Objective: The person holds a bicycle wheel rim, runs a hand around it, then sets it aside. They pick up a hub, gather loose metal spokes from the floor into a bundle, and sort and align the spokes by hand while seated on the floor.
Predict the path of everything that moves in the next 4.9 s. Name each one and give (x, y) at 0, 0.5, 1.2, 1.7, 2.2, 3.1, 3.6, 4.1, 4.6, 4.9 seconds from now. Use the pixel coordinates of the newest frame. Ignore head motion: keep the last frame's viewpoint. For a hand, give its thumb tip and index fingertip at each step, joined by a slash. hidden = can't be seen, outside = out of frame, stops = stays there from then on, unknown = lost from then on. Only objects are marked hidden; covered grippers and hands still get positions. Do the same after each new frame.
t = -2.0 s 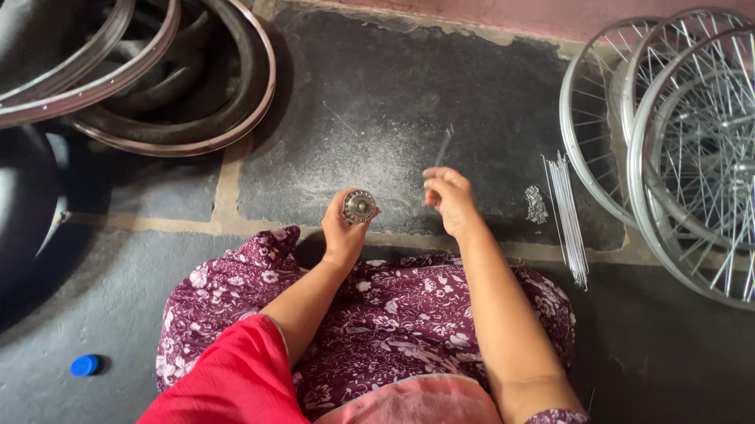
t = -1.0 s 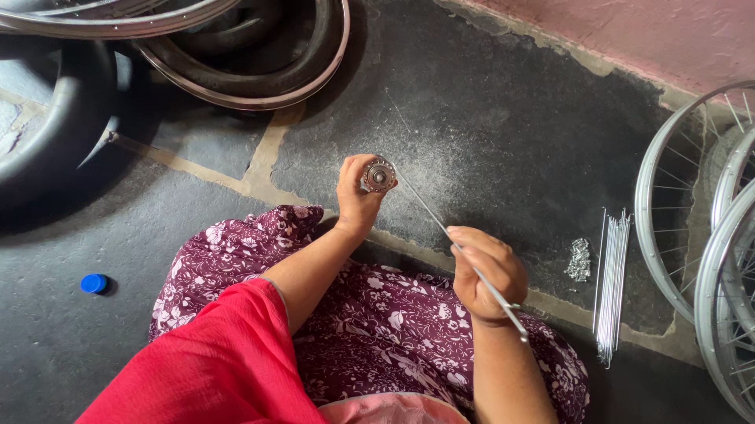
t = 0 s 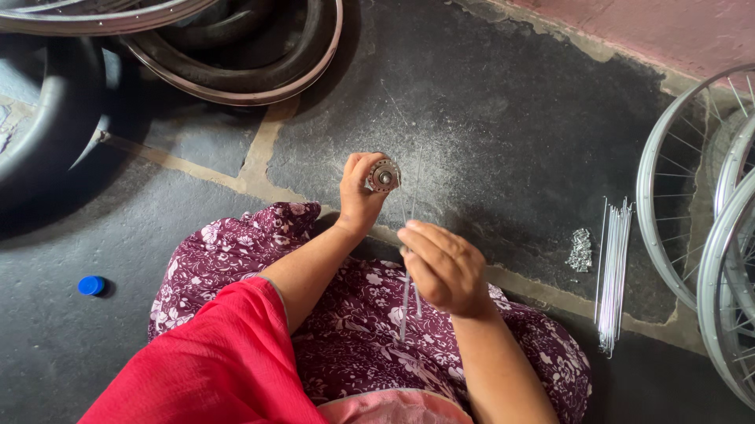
metal bicycle wheel hub: (383, 177) (383, 180) (376, 176) (373, 173) (373, 177) (366, 179) (373, 178) (378, 170) (382, 177) (383, 192)
bundle of metal spokes: (613, 274) (613, 274) (613, 274) (613, 274) (613, 274) (613, 274) (603, 261) (603, 252) (611, 244) (616, 244)
single metal spoke: (414, 253) (384, 229) (410, 147) stops
single metal spoke: (407, 273) (441, 216) (374, 289) (365, 279) (362, 287) hidden hidden hidden hidden hidden
left hand: (396, 182)/(385, 156) (391, 189)/(390, 159) (382, 180)/(379, 155) (378, 178)/(377, 153) (378, 181)/(377, 158) (365, 182)/(371, 163) (374, 184)/(377, 160) (384, 188)/(381, 151) (389, 191)/(391, 165) (383, 208)/(398, 196)
right hand: (401, 243)/(412, 252) (386, 222)/(383, 215) (364, 262)/(370, 267) (352, 270)/(355, 275) (348, 280)/(351, 287) (558, 223)/(571, 206) (577, 275)/(591, 276) (584, 269)/(601, 270) (587, 263)/(608, 267) (589, 269)/(631, 260)

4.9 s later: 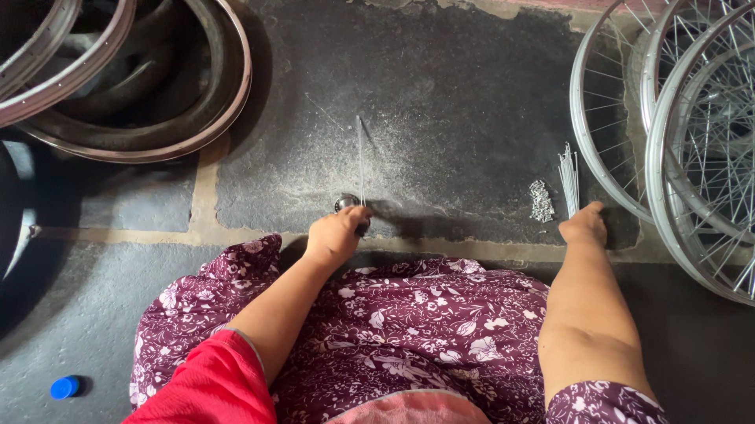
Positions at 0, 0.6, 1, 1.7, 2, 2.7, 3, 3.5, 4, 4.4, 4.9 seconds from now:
metal bicycle wheel hub: (350, 212) (356, 226) (358, 224) (313, 237) (304, 235) stops
bundle of metal spokes: (572, 206) (578, 207) (581, 204) (388, 199) (351, 221) (307, 179) (344, 155) (350, 168) (331, 177) (340, 182) (387, 193)
single metal spoke: hidden (339, 173) (338, 168) (319, 177) (327, 179) stops
left hand: (355, 228)/(366, 212) (369, 243)/(367, 219) (376, 232)/(373, 215) (360, 231)/(360, 218) (354, 209)/(382, 236) (364, 215)/(371, 197) (369, 210)/(377, 194) (368, 209)/(372, 208) (360, 207)/(367, 199) (369, 214)/(372, 202) (381, 234)/(383, 224)
right hand: (564, 222)/(598, 203) (565, 221)/(578, 221) (573, 215)/(585, 205) (416, 179)/(418, 171) (402, 190)/(398, 184) (378, 187)/(374, 181) (379, 185)/(386, 186) (383, 186)/(390, 188) (400, 190)/(396, 187) (382, 194)/(374, 183) (450, 159)/(453, 155)

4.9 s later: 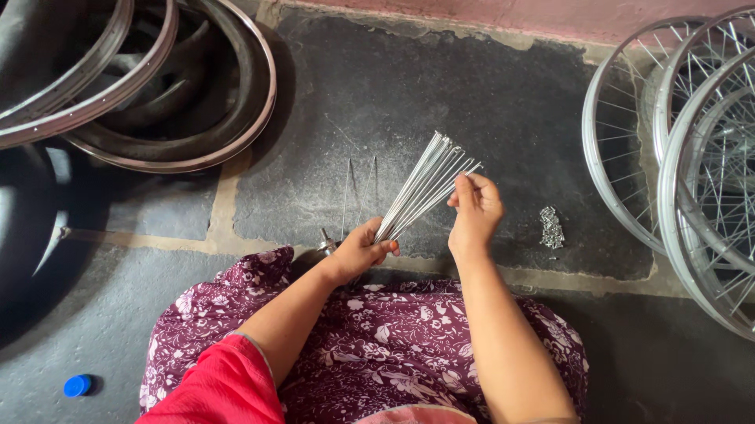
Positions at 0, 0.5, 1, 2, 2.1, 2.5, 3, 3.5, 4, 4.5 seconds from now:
bundle of metal spokes: (408, 204) (397, 200) (370, 185) (379, 190) (379, 191) (408, 208) (370, 193) (359, 195) (388, 196) (402, 205)
left hand: (395, 244)/(398, 234) (391, 234)/(395, 225) (376, 215)/(377, 211) (381, 219)/(386, 208) (379, 219)/(385, 208) (397, 247)/(400, 243) (379, 219)/(379, 214) (369, 215)/(371, 205) (385, 235)/(390, 221) (388, 244)/(393, 232)
right hand: (460, 178)/(463, 175) (473, 173)/(472, 176) (512, 213)/(518, 213) (373, 251)/(370, 248) (375, 246)/(373, 245) (476, 174)/(478, 163) (570, 177)/(565, 180) (365, 272)/(365, 263) (457, 179)/(463, 162) (522, 166)/(530, 161)

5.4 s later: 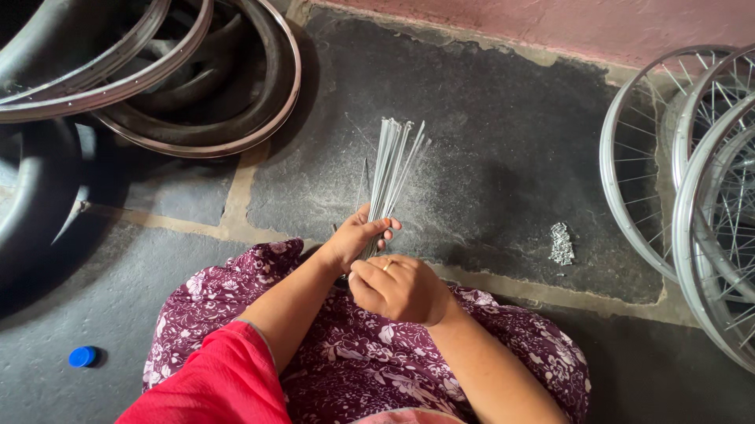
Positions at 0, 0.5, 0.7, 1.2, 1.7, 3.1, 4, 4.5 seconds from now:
bundle of metal spokes: (383, 197) (374, 196) (374, 194) (393, 195) (419, 208) (375, 190) (384, 200) (379, 219)
left hand: (386, 219)/(389, 211) (383, 213)/(384, 204) (381, 212)/(384, 205) (392, 229)/(398, 212) (402, 251)/(406, 241) (384, 221)/(386, 204) (392, 234)/(399, 210) (396, 237)/(399, 218)
right hand: (361, 280)/(361, 278) (399, 234)/(393, 228) (382, 249)/(377, 245) (443, 201)/(439, 190) (468, 190)/(469, 183) (477, 196)/(472, 189) (410, 225)/(399, 211) (412, 247)/(393, 219)

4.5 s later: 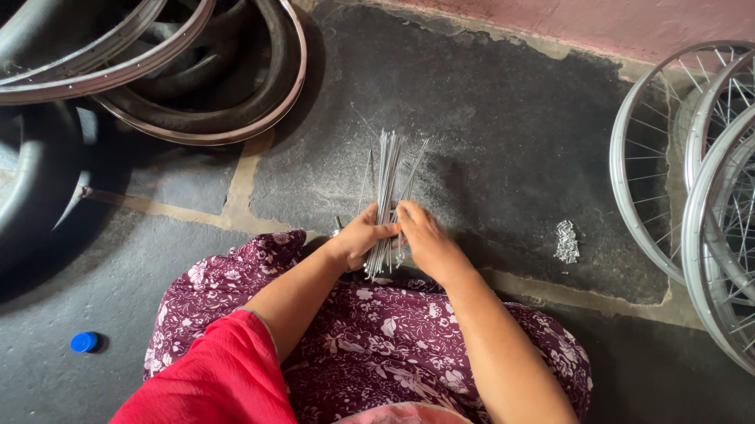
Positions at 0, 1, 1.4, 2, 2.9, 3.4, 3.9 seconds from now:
bundle of metal spokes: (386, 206) (405, 197) (424, 204) (419, 198) (408, 197) stops
left hand: (402, 223)/(405, 206) (404, 239)/(412, 206) (410, 252)/(424, 222) (408, 241)/(415, 219) (405, 235)/(408, 219) stops
right hand: (417, 234)/(399, 206) (439, 189)/(484, 162) (442, 189)/(441, 184) (435, 194)/(440, 186) (434, 192)/(434, 185) (428, 194)/(438, 180) (430, 193)/(432, 183)

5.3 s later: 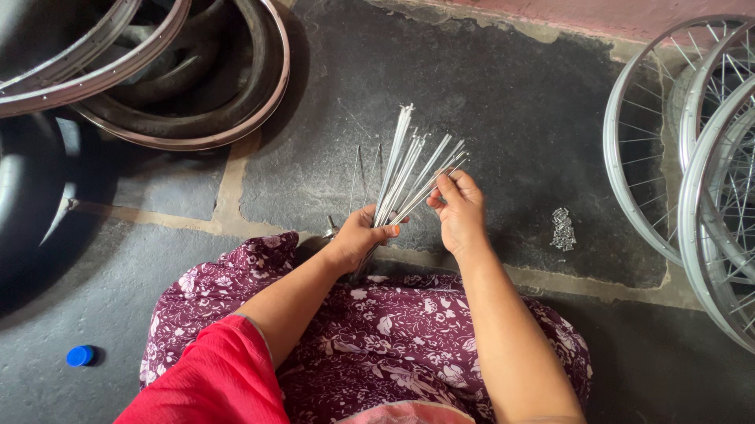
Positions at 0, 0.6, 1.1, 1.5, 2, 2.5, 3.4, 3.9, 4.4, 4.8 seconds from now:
bundle of metal spokes: (393, 194) (391, 193) (368, 196) (371, 209) (375, 208) (389, 193) (403, 198) (380, 206) (383, 205) (393, 211)
left hand: (398, 230)/(398, 216) (397, 230)/(396, 217) (382, 216)/(385, 203) (382, 221)/(387, 212) (382, 213)/(388, 212) (396, 224)/(399, 208) (401, 236)/(404, 222) (387, 222)/(391, 216) (391, 219)/(392, 216) (402, 232)/(402, 230)
right hand: (440, 177)/(439, 178) (431, 183)/(431, 183) (529, 174)/(534, 170) (387, 229)/(383, 227) (388, 246)/(381, 236) (407, 198)/(405, 186) (482, 159)/(481, 161) (396, 215)/(397, 208) (395, 218)/(388, 210) (389, 215)/(384, 215)

